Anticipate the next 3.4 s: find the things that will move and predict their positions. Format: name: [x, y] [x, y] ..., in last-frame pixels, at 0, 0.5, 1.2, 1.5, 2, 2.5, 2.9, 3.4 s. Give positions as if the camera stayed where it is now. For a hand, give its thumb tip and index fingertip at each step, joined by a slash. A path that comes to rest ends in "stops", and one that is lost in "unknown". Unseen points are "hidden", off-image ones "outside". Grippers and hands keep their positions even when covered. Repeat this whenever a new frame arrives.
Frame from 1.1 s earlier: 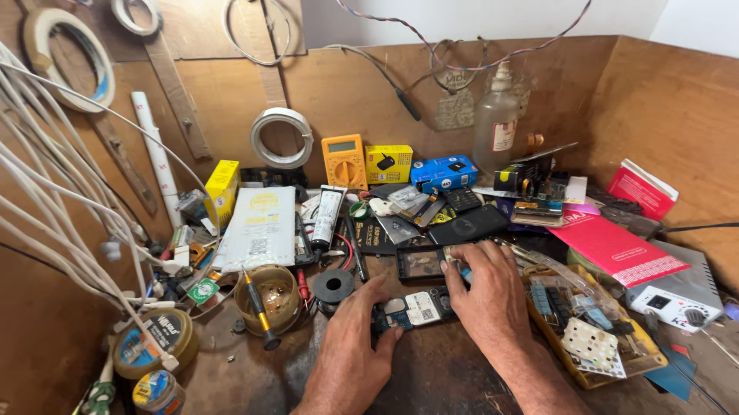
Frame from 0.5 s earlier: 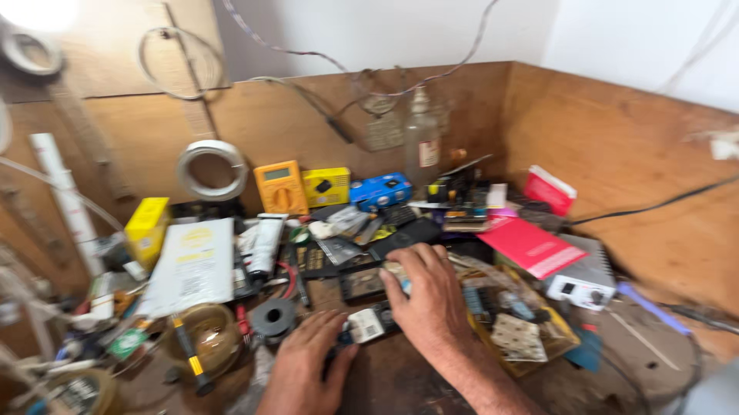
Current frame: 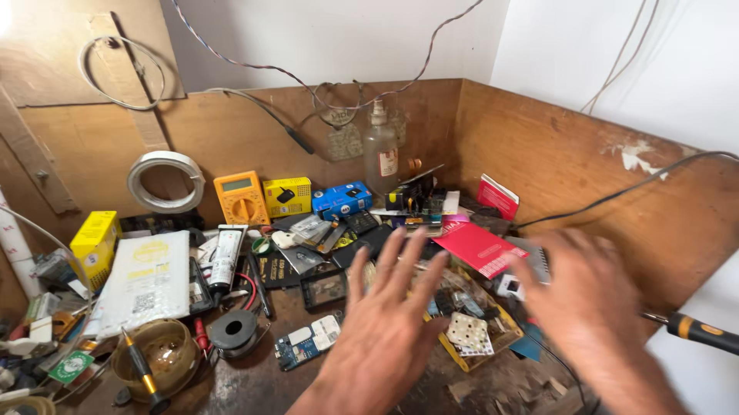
purple soldering iron: [573, 293] [589, 299] [436, 314] [376, 336] [389, 337] [389, 318] [393, 324] [395, 321]
left hand: [439, 326]/[435, 257] [483, 328]/[474, 264] [408, 291]/[436, 299] [356, 314]/[373, 318] [372, 327]/[388, 341] [284, 363]/[273, 323] [296, 367]/[275, 333] [299, 357]/[282, 320]
right hand: [508, 257]/[537, 239] [584, 318]/[591, 305] [480, 353]/[477, 321] [422, 355]/[417, 325] [412, 322]/[397, 315] [379, 311]/[374, 314] [385, 315]/[367, 309] [390, 313]/[367, 311]

